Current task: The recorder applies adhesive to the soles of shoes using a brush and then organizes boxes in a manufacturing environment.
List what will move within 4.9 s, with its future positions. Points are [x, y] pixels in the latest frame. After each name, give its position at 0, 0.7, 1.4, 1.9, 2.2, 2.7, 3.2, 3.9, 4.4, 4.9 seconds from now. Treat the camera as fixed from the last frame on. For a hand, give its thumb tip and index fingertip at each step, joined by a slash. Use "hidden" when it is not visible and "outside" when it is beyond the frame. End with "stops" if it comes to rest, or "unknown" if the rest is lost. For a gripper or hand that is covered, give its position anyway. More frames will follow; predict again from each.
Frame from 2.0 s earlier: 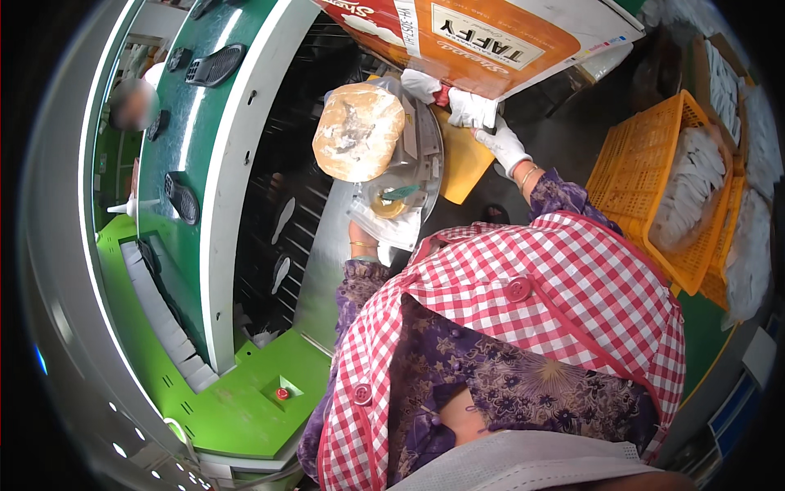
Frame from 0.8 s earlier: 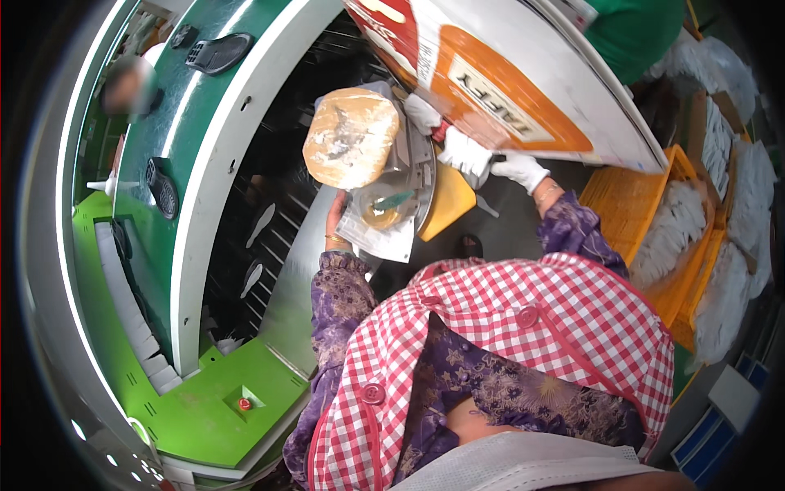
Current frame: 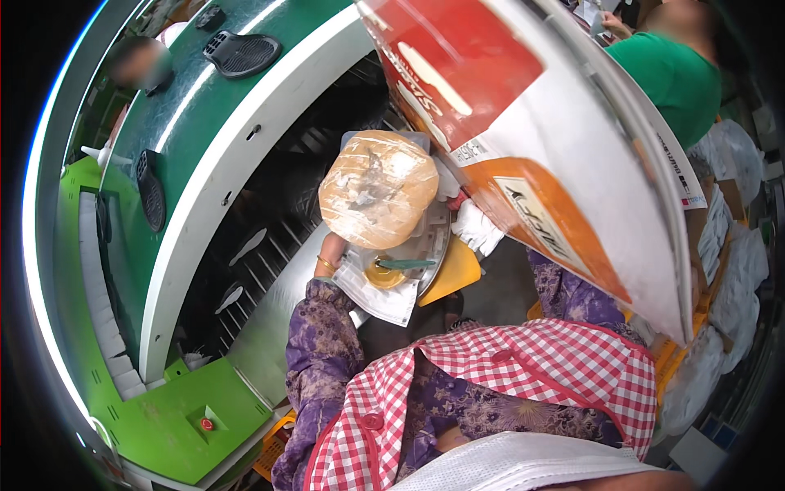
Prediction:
grey glue dispenser with taped tan lid: [384, 215] [372, 231] [363, 187] [367, 175] [371, 180] [384, 181] stops
round metal tray lined with paper: [405, 255] [395, 271] [372, 219] [373, 205] [377, 205] [391, 213] stops
yellow rectangular board: [451, 266] [451, 266] [451, 266] [418, 227] [420, 238] stops
left hand: [341, 225]/[346, 221] [335, 238]/[339, 234] [323, 241]/[336, 238] [348, 242]/[343, 230] [344, 248]/[349, 240] [401, 266]/[402, 256] [404, 264]/[406, 259] [316, 147]/[316, 144] [308, 161]/[313, 159] [312, 157]/[318, 155]
right hand: [506, 190]/[503, 188] [479, 176]/[475, 177] [448, 233]/[438, 238] [436, 216]/[431, 222] [443, 207]/[458, 196] [457, 200]/[466, 197] [449, 201]/[459, 200] [465, 198]/[469, 192] [470, 199]/[475, 206] [470, 198]/[477, 207]

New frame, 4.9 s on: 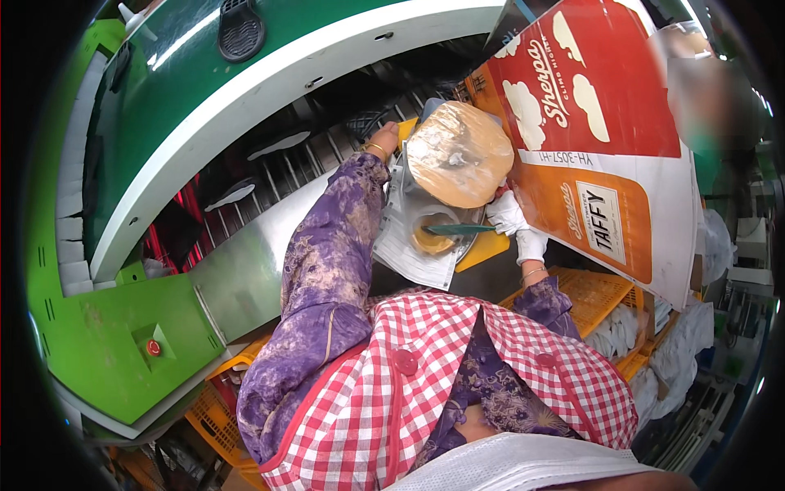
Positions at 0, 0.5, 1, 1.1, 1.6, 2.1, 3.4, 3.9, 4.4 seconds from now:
grey glue dispenser with taped tan lid: [449, 184] [449, 184] [449, 184] [449, 184] [464, 177] [469, 178] [474, 190] [457, 185] [459, 185]
round metal tray lined with paper: [432, 218] [432, 218] [432, 218] [432, 218] [432, 218] [432, 218] [449, 227] [433, 223] [433, 221]
yellow rectangular board: [481, 244] [481, 244] [481, 244] [481, 244] [481, 244] [481, 244] [511, 238] [501, 241] [498, 240]
green glue brush: [457, 228] [457, 228] [457, 228] [457, 228] [498, 203] [500, 206] [477, 223] stops
left hand: [395, 125]/[399, 127] [391, 127]/[387, 126] [391, 198]/[392, 195] [395, 200]/[395, 198] [455, 154]/[444, 164] [438, 139]/[435, 147] [431, 228]/[416, 205] [417, 227]/[408, 205] [415, 221]/[410, 207]
right hand: [517, 226]/[519, 237] [515, 216]/[518, 219] [521, 242]/[520, 238] [520, 231]/[518, 228] [502, 202]/[503, 202] [506, 201]/[502, 201] [495, 256]/[498, 242] [492, 250]/[502, 239] [495, 251]/[506, 241]

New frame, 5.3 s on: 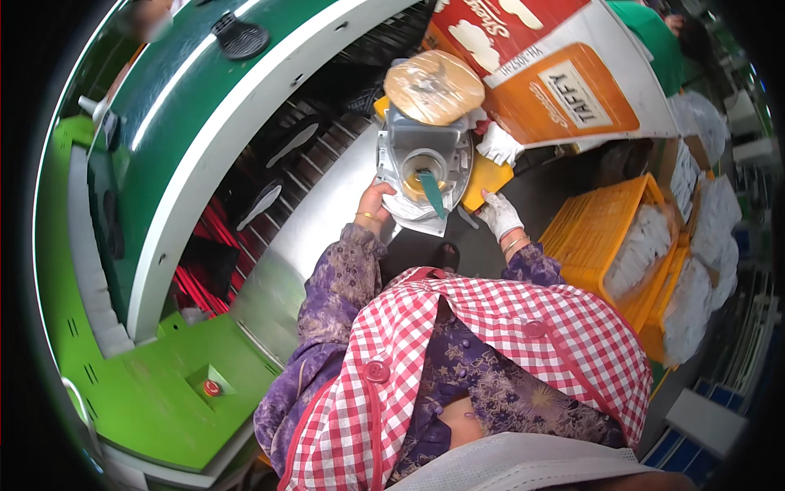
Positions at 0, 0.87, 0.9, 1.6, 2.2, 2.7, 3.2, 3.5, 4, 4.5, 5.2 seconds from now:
grey glue dispenser with taped tan lid: [427, 129] [410, 117] [409, 116] [417, 123] [409, 132] [408, 130] [417, 132] [414, 131] [411, 133] [403, 133] [413, 130]
round metal tray lined with paper: [428, 169] [416, 170] [416, 169] [418, 170] [408, 177] [407, 170] [414, 171] [412, 172] [409, 175] [402, 174] [407, 162]
yellow rectangular board: [485, 178] [463, 212] [463, 215] [380, 224] [376, 229] [387, 230] [399, 236] [394, 236] [410, 242] [403, 236] [403, 215]
left hand: [392, 192]/[396, 169] [372, 193]/[380, 182] [371, 192]/[379, 181] [380, 191]/[381, 172] [374, 182]/[365, 173] [365, 180]/[366, 162] [369, 183]/[372, 162] [367, 182]/[367, 160] [363, 185]/[367, 164] [354, 184]/[358, 161] [374, 218]/[358, 214]
right hand: [486, 190]/[483, 186] [480, 243]/[475, 230] [481, 248]/[476, 234] [439, 253]/[435, 243] [439, 230]/[437, 238] [452, 224]/[448, 232] [466, 234]/[460, 236] [462, 223]/[453, 229] [475, 229]/[466, 236] [468, 223]/[459, 230] [466, 214]/[469, 215]

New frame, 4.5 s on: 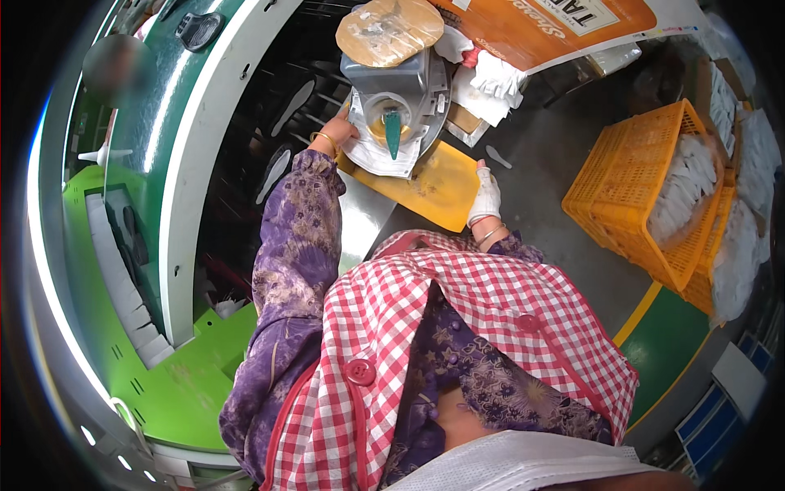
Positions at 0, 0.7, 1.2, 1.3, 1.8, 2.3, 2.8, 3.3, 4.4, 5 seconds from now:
round metal tray lined with paper: [400, 118] [401, 106] [401, 106] [401, 106] [401, 106] [401, 106] [401, 106] [401, 106] [401, 106] [400, 96]
yellow rectangular board: [415, 182] [413, 157] [414, 153] [414, 148] [413, 151] [412, 153] [413, 144] [413, 144] [400, 154] [359, 173]
green glue brush: [392, 133] [392, 133] [392, 133] [392, 133] [392, 133] [392, 133] [407, 104] [406, 95] [395, 115] [395, 115]
black shoe sole: [135, 236] [135, 236] [135, 236] [135, 236] [135, 236] [135, 236] [135, 236] [145, 185] [132, 215] [132, 215]
left hand: [354, 135]/[355, 108] [382, 166]/[366, 163] [391, 159]/[370, 154] [389, 158]/[368, 152] [393, 166]/[373, 155] [389, 179]/[378, 168] [291, 173]/[284, 156] [146, 180]/[133, 190] [452, 181]/[437, 171] [391, 218]/[383, 190]
right hand: [482, 161]/[474, 168] [480, 150]/[485, 150] [469, 151]/[483, 143] [469, 149]/[483, 141] [471, 149]/[478, 153] [482, 148]/[491, 149] [426, 128]/[420, 108] [417, 91]/[413, 83] [442, 106]/[442, 119] [431, 113]/[427, 114]

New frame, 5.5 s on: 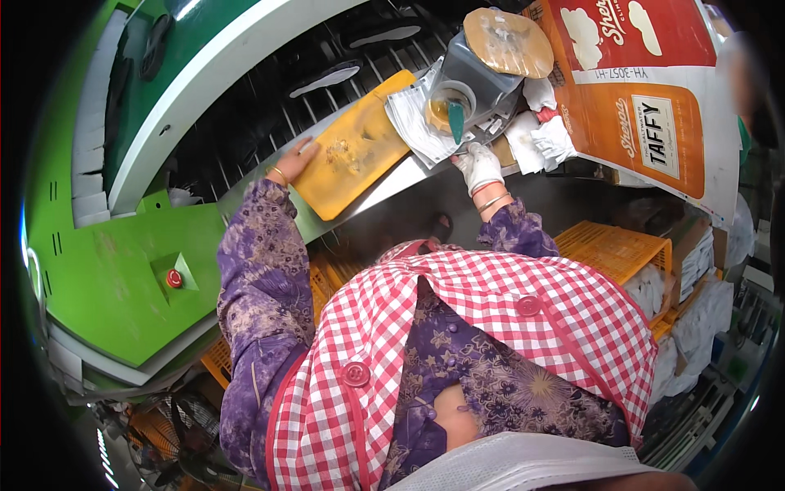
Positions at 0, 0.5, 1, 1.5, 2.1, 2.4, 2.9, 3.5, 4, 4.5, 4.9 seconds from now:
grey glue dispenser with taped tan lid: [481, 76] [487, 73] [497, 85] [497, 85] [497, 85] [497, 85] [497, 85] [516, 122] [513, 111] [574, 106] [574, 106]
round metal tray lined with paper: [462, 109] [457, 109] [446, 109] [446, 109] [462, 112] [471, 123] [486, 150] [486, 160] [482, 156] [515, 136] [515, 136]
yellow rectangular board: [356, 145] [372, 142] [378, 142] [396, 171] [423, 184] stops
green glue brush: [456, 120] [456, 120] [456, 120] [456, 120] [456, 120] [456, 120] [456, 120] [456, 120] [456, 120] [456, 120] [473, 112]
left hand: [320, 155]/[318, 144] [333, 122]/[327, 126] [349, 144]/[336, 125] [362, 173]/[348, 149] [418, 135]/[414, 111] [428, 145]/[424, 122] [462, 52]/[465, 50] [500, 61]/[495, 79] [492, 56]/[492, 78] [375, 79]/[380, 79] [187, 65]/[201, 42]
right hand: [472, 142]/[469, 141] [471, 146]/[466, 143] [470, 167]/[458, 170] [499, 178]/[492, 182] [507, 179]/[499, 181] [548, 192]/[540, 188] [621, 165]/[608, 156] [606, 189]/[592, 181] [607, 192]/[590, 183] [565, 231]/[561, 226] [468, 161]/[473, 139]

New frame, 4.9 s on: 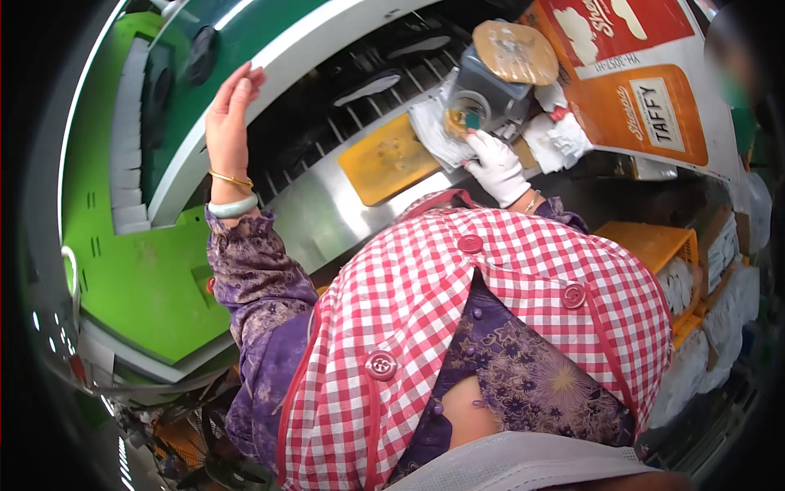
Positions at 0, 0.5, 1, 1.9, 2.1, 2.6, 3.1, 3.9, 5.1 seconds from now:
green glue brush: [472, 122] [490, 103] [486, 104] [498, 95] [499, 98] [492, 105] [451, 100] [440, 118] [400, 156]
black shoe sole: [201, 55] [205, 33] [216, 38] [393, 140] [394, 141] [389, 149] [396, 121] [410, 106] [403, 172]
left hand: [241, 83]/[249, 68] [219, 37]/[190, 60] [202, 106]/[224, 65] [376, 165]/[386, 125] [369, 152]/[384, 125] [357, 151]/[382, 133] [336, 134]/[383, 109] [349, 117]/[396, 95] [366, 113]/[428, 131]
right hand: [468, 162]/[469, 142] [500, 100]/[499, 93] [496, 100]/[497, 92] [503, 96]/[503, 89] [508, 97]/[509, 91] [509, 100]/[506, 95] [484, 83]/[474, 81] [463, 101]/[455, 101] [403, 126]/[396, 123]

